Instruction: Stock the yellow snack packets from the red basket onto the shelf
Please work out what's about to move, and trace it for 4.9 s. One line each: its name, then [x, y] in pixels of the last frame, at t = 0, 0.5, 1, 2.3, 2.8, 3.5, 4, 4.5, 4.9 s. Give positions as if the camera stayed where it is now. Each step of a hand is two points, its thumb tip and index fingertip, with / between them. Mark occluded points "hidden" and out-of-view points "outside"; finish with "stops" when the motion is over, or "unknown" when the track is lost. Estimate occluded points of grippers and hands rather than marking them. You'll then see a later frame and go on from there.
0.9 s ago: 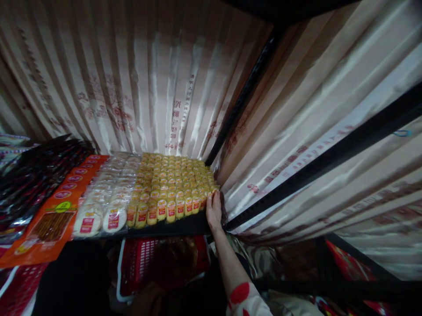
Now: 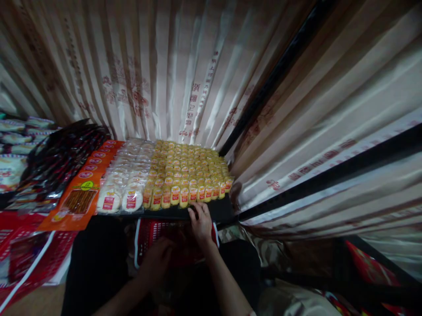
yellow snack packet with red label: hidden hidden hidden hidden hidden [179, 238] [200, 212] [233, 196] [233, 193]
left hand: [169, 248]/[176, 249] [183, 213]/[189, 209] [182, 208]/[188, 202] [168, 249]/[177, 245] [171, 252]/[176, 254] [175, 244]/[176, 236] [195, 220]/[197, 217] [225, 204]/[228, 199] [226, 199]/[227, 197]
right hand: [193, 208]/[191, 202] [211, 201]/[219, 192] [207, 197]/[218, 187] unknown

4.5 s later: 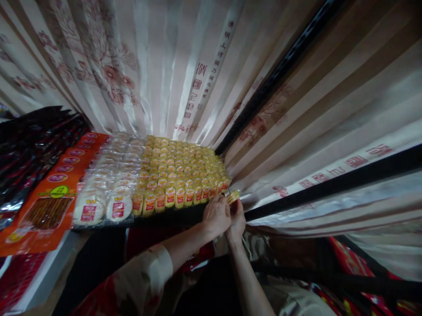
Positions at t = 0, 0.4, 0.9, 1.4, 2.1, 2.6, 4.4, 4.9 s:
yellow snack packet with red label: [232, 197] [231, 194] [226, 186] stops
right hand: [226, 205]/[234, 197] [225, 198]/[235, 192] [223, 201]/[227, 192] [224, 200]/[229, 194] [223, 201]/[230, 191] [224, 199]/[228, 190] unknown

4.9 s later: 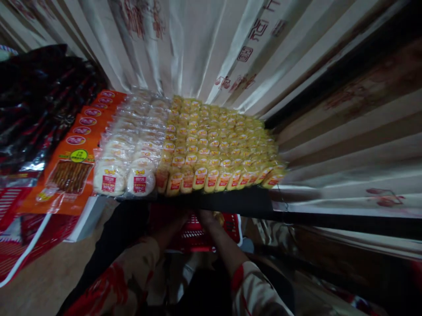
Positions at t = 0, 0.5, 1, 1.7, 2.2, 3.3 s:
yellow snack packet with red label: hidden [200, 221] [209, 228] [225, 218] [268, 192] [274, 179]

